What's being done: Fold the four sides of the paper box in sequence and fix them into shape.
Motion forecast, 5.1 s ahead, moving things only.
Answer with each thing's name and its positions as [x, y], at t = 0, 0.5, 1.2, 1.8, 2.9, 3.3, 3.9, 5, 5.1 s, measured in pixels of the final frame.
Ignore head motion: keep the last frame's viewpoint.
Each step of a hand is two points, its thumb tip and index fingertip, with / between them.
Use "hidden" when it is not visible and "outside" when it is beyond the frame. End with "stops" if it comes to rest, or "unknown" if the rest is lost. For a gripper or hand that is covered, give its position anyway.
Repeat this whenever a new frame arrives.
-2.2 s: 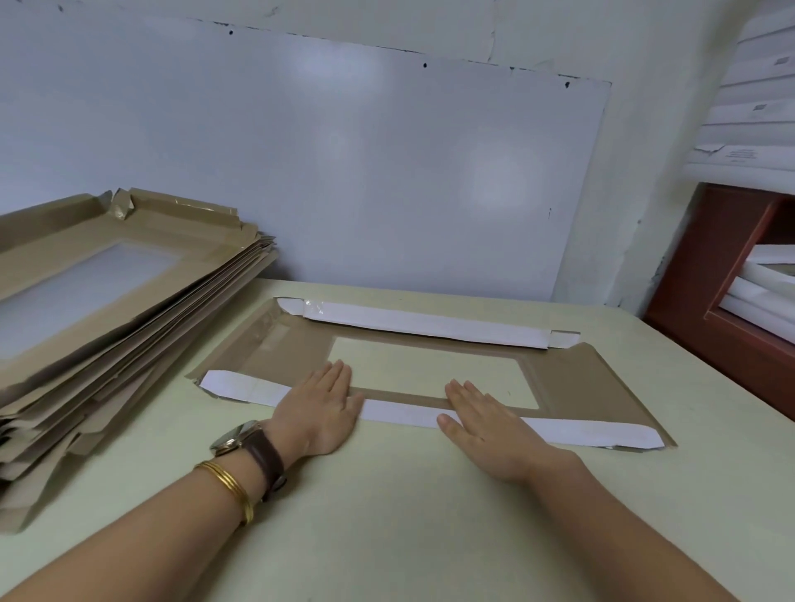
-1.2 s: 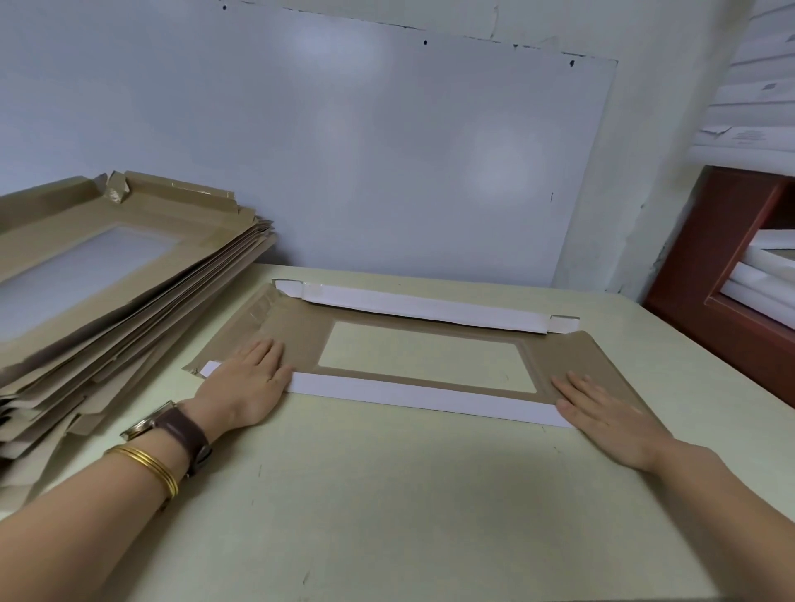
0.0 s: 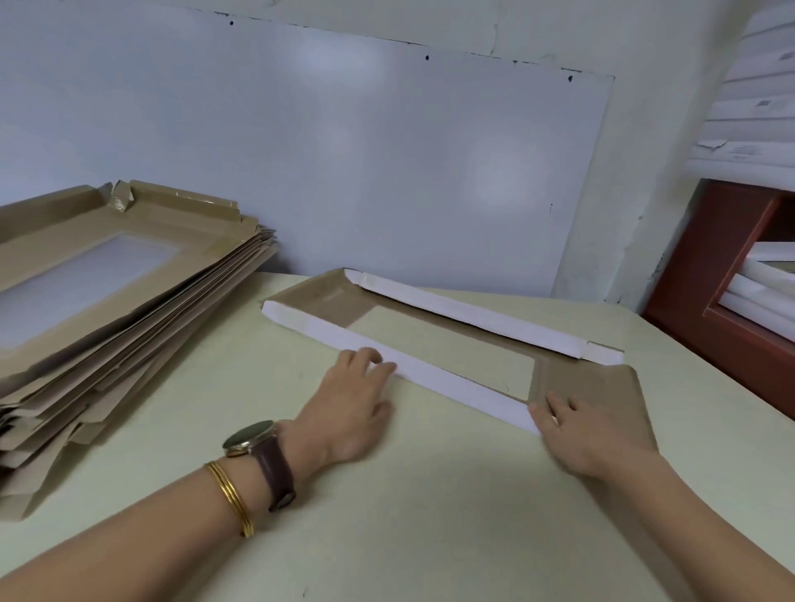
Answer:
brown and white windowed cardboard box blank: [450, 351] [449, 365] [444, 369] [430, 364] [431, 366] [432, 365] [433, 363] [435, 348] [435, 348]
left hand: [391, 396]/[395, 355] [449, 410]/[453, 382] [418, 416]/[419, 392] [399, 402]/[425, 376] [327, 394]/[364, 390] [324, 454]/[366, 415] [328, 525]/[380, 411] [365, 400]/[357, 394] [364, 392]/[345, 390]
right hand: [536, 404]/[550, 395] [461, 417]/[466, 417] [491, 416]/[500, 432] [446, 434]/[450, 417] [546, 432]/[515, 428] [571, 434]/[533, 424] [567, 506]/[521, 436] [526, 425]/[525, 415] [524, 417]/[534, 413]

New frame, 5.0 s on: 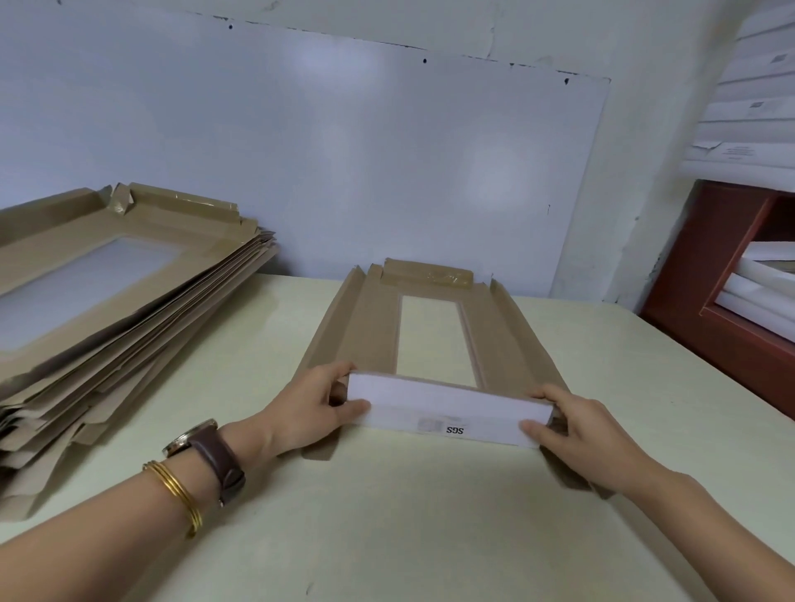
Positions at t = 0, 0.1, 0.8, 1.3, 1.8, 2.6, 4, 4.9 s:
left hand: [366, 400]/[357, 394] [364, 392]/[346, 390] [395, 402]/[415, 359] [428, 420]/[430, 376] [411, 411]/[379, 371] [381, 395]/[369, 352] [393, 420]/[421, 383] [401, 439]/[372, 385]
right hand: [525, 424]/[525, 414] [523, 416]/[534, 412] [498, 399]/[499, 351] [415, 417]/[423, 380] [466, 414]/[479, 386] [501, 383]/[506, 371] [494, 420]/[485, 393] [489, 450]/[496, 406]

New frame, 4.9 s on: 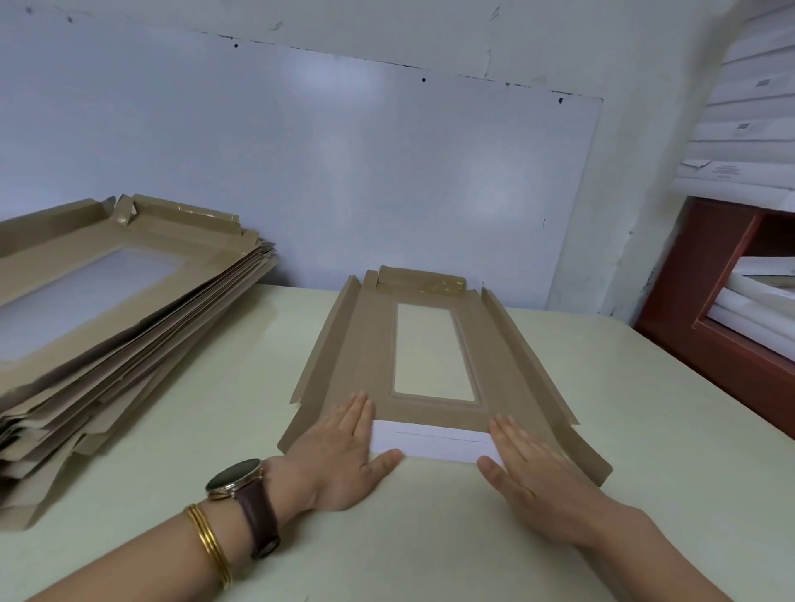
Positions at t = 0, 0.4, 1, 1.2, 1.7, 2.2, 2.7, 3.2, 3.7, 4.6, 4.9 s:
left hand: [397, 449]/[370, 395] [391, 445]/[364, 386] [398, 439]/[401, 423] [398, 424]/[394, 420] [380, 401]/[390, 393] [404, 414]/[419, 396] [426, 424]/[422, 385] [416, 417]/[390, 381] [406, 415]/[379, 381] [426, 408]/[403, 416] [448, 437]/[400, 390]
right hand: [484, 460]/[492, 416] [489, 455]/[496, 407] [496, 447]/[484, 443] [495, 433]/[488, 443] [491, 404]/[498, 423] [486, 415]/[465, 390] [416, 425]/[427, 395] [460, 426]/[476, 397] [490, 425]/[502, 399] [433, 401]/[462, 439] [461, 390]/[460, 398]

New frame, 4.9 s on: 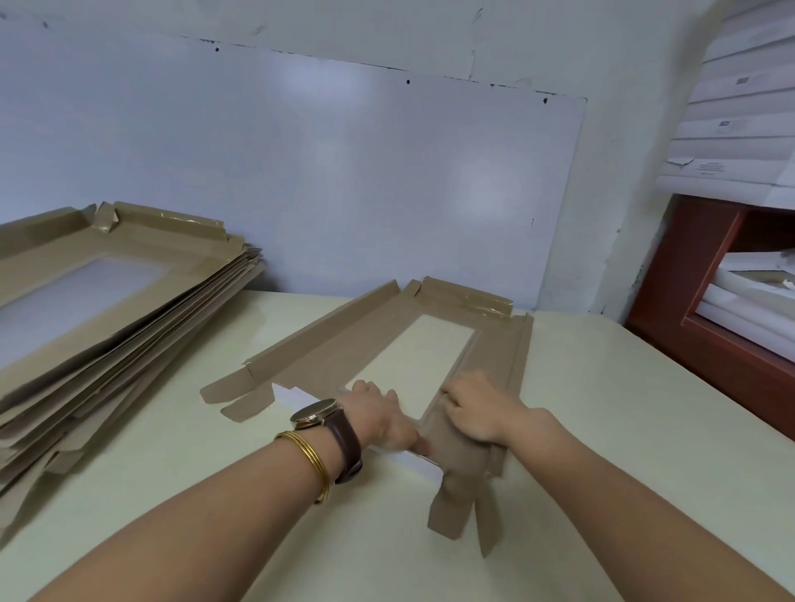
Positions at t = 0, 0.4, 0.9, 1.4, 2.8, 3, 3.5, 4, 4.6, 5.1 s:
brown and white windowed cardboard box blank: [415, 362] [434, 375] [449, 403] [466, 394] [430, 364] [428, 364] [427, 364] [427, 359] stops
left hand: [438, 443]/[390, 396] [404, 453]/[391, 391] [325, 438]/[378, 390] [382, 398]/[397, 387] [426, 417]/[409, 412] [379, 488]/[401, 411] [388, 460]/[405, 416] [377, 439]/[368, 419] [381, 401]/[363, 368] [421, 414]/[418, 377]
right hand: [451, 394]/[450, 402] [473, 398]/[455, 372] [488, 443]/[478, 383] [454, 433]/[478, 387] [431, 404]/[450, 383] [437, 390]/[450, 387] [501, 495]/[477, 423] [505, 447]/[520, 431] [491, 415]/[499, 378] [435, 413]/[435, 380]

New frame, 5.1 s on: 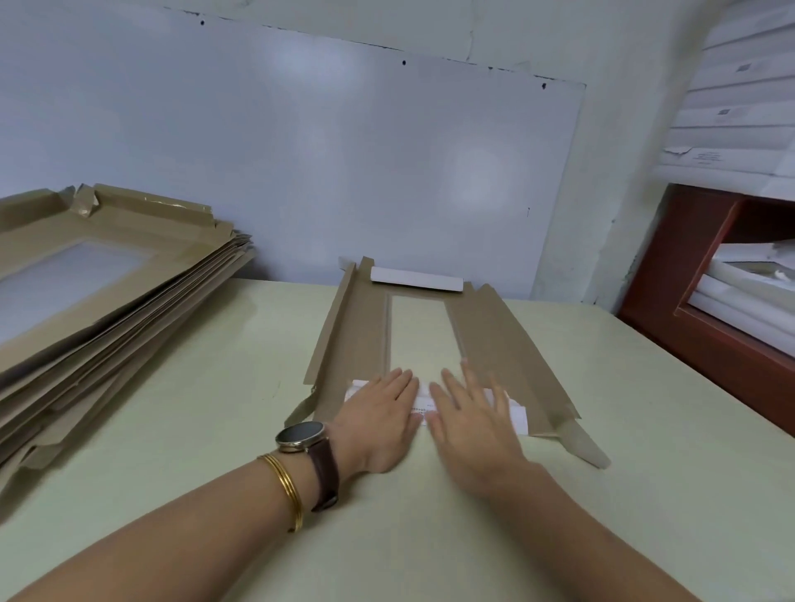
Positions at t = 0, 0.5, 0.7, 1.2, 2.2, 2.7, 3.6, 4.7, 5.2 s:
left hand: [417, 406]/[414, 368] [417, 415]/[410, 376] [421, 415]/[402, 375] [408, 414]/[377, 372] [387, 384]/[377, 402] [371, 379]/[359, 354] [433, 423]/[439, 378] [408, 419]/[390, 383] [387, 414]/[379, 380]
right hand: [431, 405]/[431, 371] [412, 417]/[426, 383] [423, 420]/[440, 386] [444, 420]/[469, 387] [467, 393]/[480, 409] [507, 391]/[526, 375] [433, 408]/[431, 380] [460, 426]/[470, 395] [473, 418]/[486, 389]

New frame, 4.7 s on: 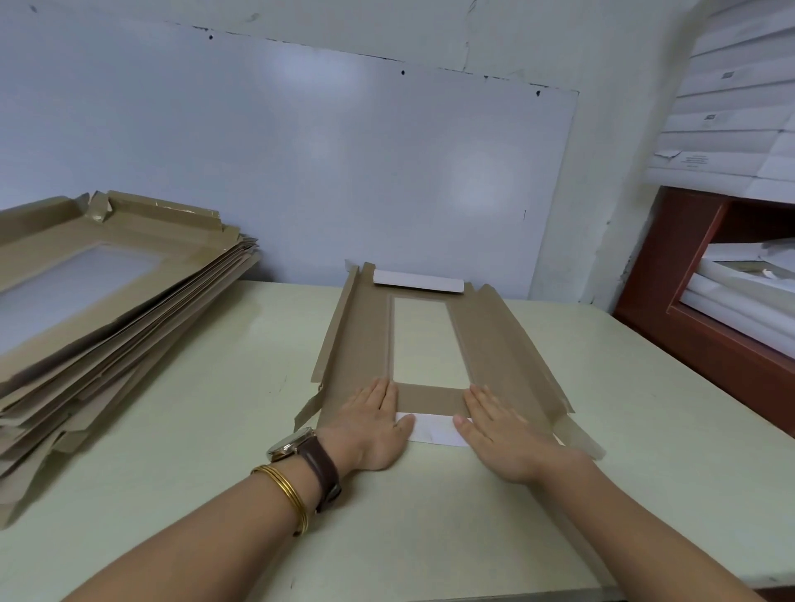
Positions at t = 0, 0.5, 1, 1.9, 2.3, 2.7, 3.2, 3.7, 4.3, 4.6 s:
left hand: [408, 410]/[391, 377] [388, 406]/[381, 374] [399, 406]/[400, 386] [396, 392]/[393, 399] [383, 392]/[394, 389] [419, 413]/[420, 369] [422, 409]/[399, 373] [396, 407]/[372, 371] [382, 386]/[360, 412] [381, 410]/[386, 380]
right hand: [457, 417]/[468, 389] [471, 410]/[483, 383] [494, 392]/[484, 360] [490, 410]/[491, 425] [495, 410]/[480, 408] [410, 402]/[421, 376] [439, 413]/[460, 385] [449, 418]/[485, 383] [491, 400]/[521, 426] [498, 424]/[514, 434]

